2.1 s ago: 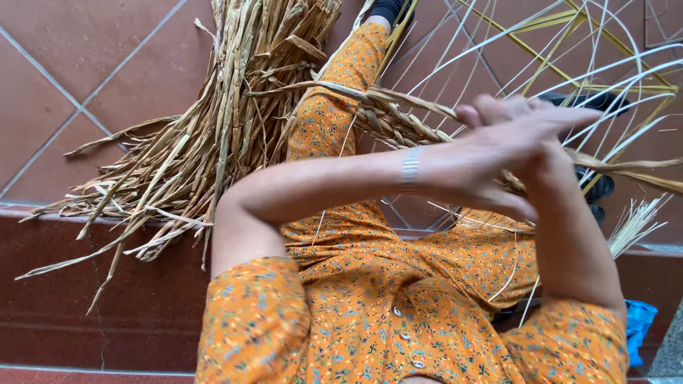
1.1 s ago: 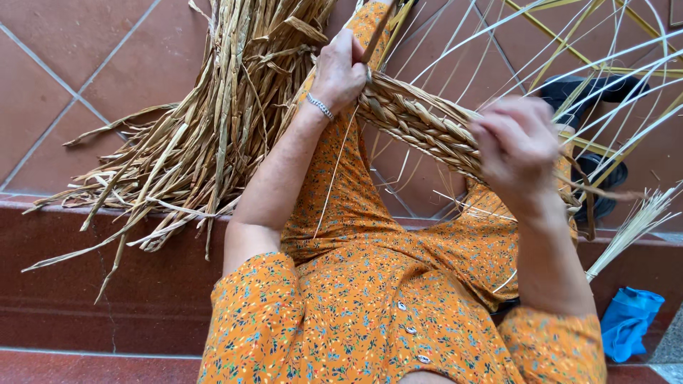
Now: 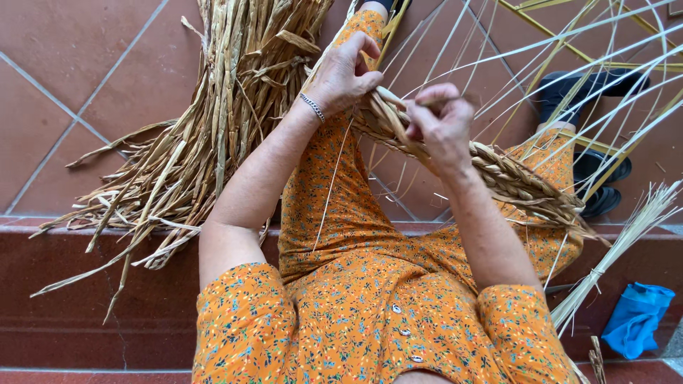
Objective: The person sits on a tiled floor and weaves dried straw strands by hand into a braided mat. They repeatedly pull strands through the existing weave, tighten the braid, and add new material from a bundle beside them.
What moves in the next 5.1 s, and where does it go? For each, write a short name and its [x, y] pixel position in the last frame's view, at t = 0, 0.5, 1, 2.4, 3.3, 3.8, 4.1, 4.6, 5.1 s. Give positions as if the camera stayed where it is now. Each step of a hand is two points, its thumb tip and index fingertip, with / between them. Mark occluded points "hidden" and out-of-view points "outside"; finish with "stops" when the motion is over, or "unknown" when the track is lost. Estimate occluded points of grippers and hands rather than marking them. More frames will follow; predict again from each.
braided straw weave on wire frame: [475, 162] [477, 167] [449, 151] [480, 165] [453, 156] [469, 158] [451, 160] [469, 160] [499, 177]
dried straw weaving strands: [395, 119] [398, 135] [416, 74] [405, 123] [409, 84] [430, 130] [416, 126] [439, 131] [415, 114]
left hand: [376, 76]/[371, 57] [394, 76]/[390, 75] [377, 88]/[392, 65] [386, 74]/[388, 57] [393, 112]/[394, 97] [397, 97]/[398, 89] [396, 89]/[397, 85] [416, 67]/[415, 68] [405, 91]/[406, 86]
right hand: [409, 106]/[419, 99] [406, 158]/[413, 141] [451, 71]/[462, 70] [408, 109]/[413, 112] [422, 74]/[441, 72] [426, 100]/[436, 96] [412, 110]/[433, 115] [644, 125]/[638, 116] [425, 121]/[443, 127]

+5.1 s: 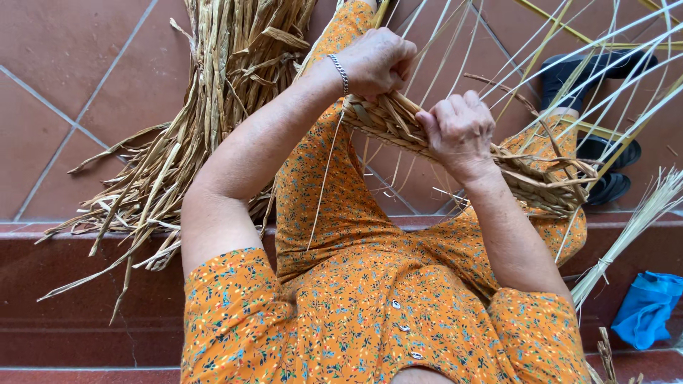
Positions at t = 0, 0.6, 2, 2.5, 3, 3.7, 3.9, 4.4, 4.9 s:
braided straw weave on wire frame: [496, 169] [449, 147] [450, 156] [470, 157] [478, 159] [489, 164] [494, 167] [450, 147] [468, 155]
dried straw weaving strands: [408, 107] [431, 138] [431, 139] [429, 136] [393, 111] [403, 113] [407, 115] [427, 90] [441, 87]
single dried straw strand: hidden [292, 78] [304, 148] [416, 119] [341, 123] [543, 148] [559, 148] [586, 108] [522, 148]
left hand: [396, 84]/[396, 78] [287, 18]/[289, 10] [403, 157]/[394, 152] [387, 82]/[386, 66] [374, 98]/[370, 96] [384, 75]/[389, 52] [386, 79]/[399, 58] [388, 107]/[403, 91] [413, 106]/[396, 98]
right hand: [418, 114]/[436, 119] [468, 170]/[475, 164] [527, 108]/[513, 111] [664, 108]/[660, 116] [406, 102]/[415, 109] [416, 110]/[426, 106] [408, 141]/[427, 123] [462, 89]/[460, 86] [473, 98]/[502, 95]

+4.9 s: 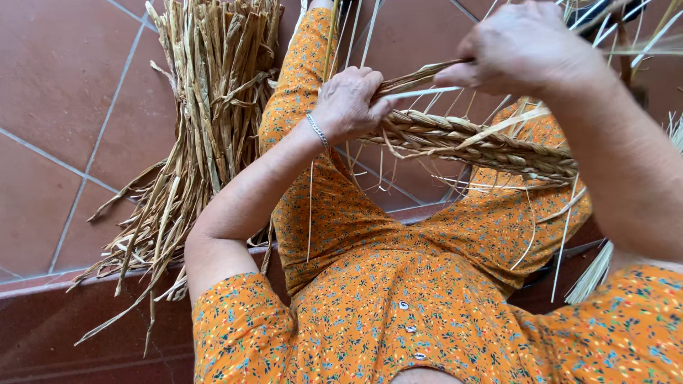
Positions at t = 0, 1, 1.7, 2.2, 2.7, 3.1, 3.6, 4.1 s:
braided straw weave on wire frame: [454, 139] [464, 142] [478, 146] [485, 147] [420, 135] [446, 136] [422, 135] [452, 141]
dried straw weaving strands: [414, 77] [471, 82] [388, 116] [401, 117] [401, 101] [420, 104] [400, 115] [491, 145]
left hand: [390, 100]/[372, 96] [372, 89]/[367, 83] [374, 80]/[372, 59] [386, 86]/[388, 88] [395, 126]/[391, 104] [401, 100]/[402, 89] [388, 83]/[389, 75] [382, 75]/[383, 57]
right hand: [446, 82]/[477, 73] [605, 89]/[618, 67] [397, 115]/[410, 117] [408, 137]/[416, 126] [419, 94]/[425, 93] [424, 102]/[430, 102] [410, 115]/[426, 121] [566, 188]/[563, 186]

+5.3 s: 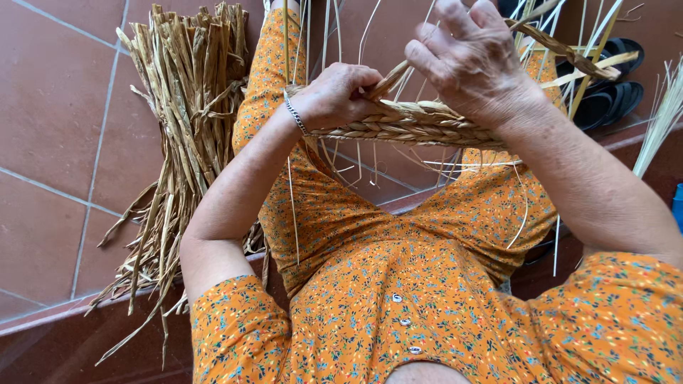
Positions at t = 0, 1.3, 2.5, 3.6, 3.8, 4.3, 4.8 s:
dried straw weaving strands: [393, 78] [418, 111] [399, 121] [408, 90] [425, 88] [414, 75] [422, 123]
left hand: [380, 112]/[372, 98] [377, 66]/[386, 52] [375, 86]/[387, 74] [390, 118]/[398, 96] [408, 117]/[390, 105] [390, 103]/[391, 92] [394, 77]/[392, 69]
right hand: [422, 56]/[424, 55] [445, 130]/[453, 131] [414, 139]/[413, 125] [435, 81]/[435, 73] [444, 84]/[456, 75] [418, 82]/[436, 71] [446, 124]/[463, 128]

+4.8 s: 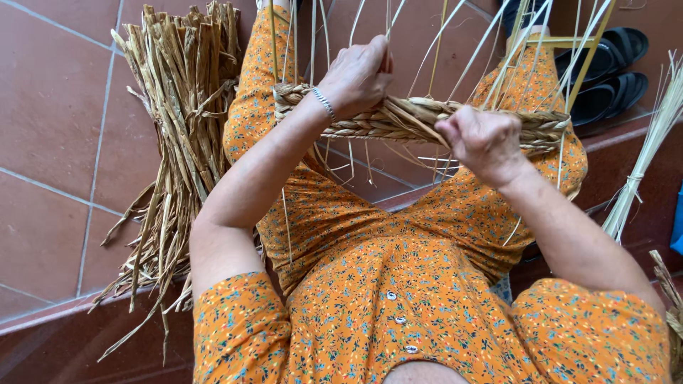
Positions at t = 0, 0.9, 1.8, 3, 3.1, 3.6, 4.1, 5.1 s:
braided straw weave on wire frame: [422, 119] [433, 110] [433, 110] [391, 118] [397, 118] [409, 119] [424, 121] [414, 119]
dried straw weaving strands: [414, 119] [429, 124] [429, 124] [390, 108] [398, 109] [418, 109] [432, 90] [466, 128]
single dried straw strand: hidden [200, 73] hidden [543, 120] [544, 128] [567, 126] [621, 118] hidden
left hand: [386, 73]/[385, 65] [209, 76]/[196, 76] [360, 76]/[353, 60] [380, 81]/[376, 74] [377, 79]/[376, 55] [392, 81]/[408, 80] [425, 109]/[403, 95] [388, 71]/[396, 57]
right hand: [440, 121]/[457, 124] [594, 112]/[609, 102] unknown

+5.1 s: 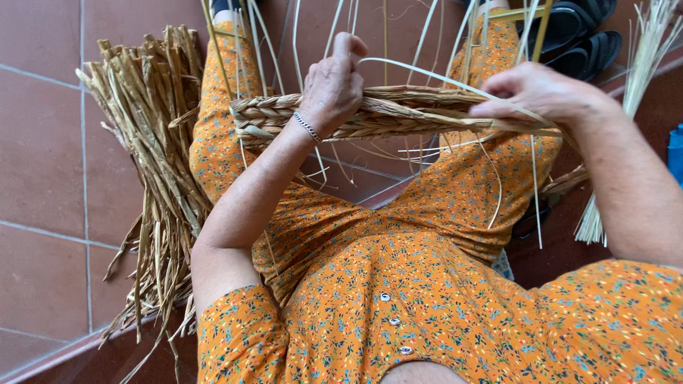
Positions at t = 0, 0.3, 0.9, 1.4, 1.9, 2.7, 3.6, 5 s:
dried straw weaving strands: [438, 115] [467, 118] [484, 112] [520, 108] [487, 112] [418, 98] [377, 22] [413, 45]
left hand: [349, 70]/[354, 54] [351, 68]/[346, 62] [367, 83]/[363, 73] [359, 77]/[361, 74] [355, 75]/[356, 66] [350, 73]/[334, 28] [367, 69]/[355, 55] [373, 54]/[363, 31]
right hand: [476, 113]/[483, 116] [548, 114]/[549, 112] [569, 115]/[586, 113] [613, 104]/[630, 99] [588, 114]/[596, 114] [448, 113]/[452, 111] [414, 14]/[414, 15] [425, 85]/[414, 82]

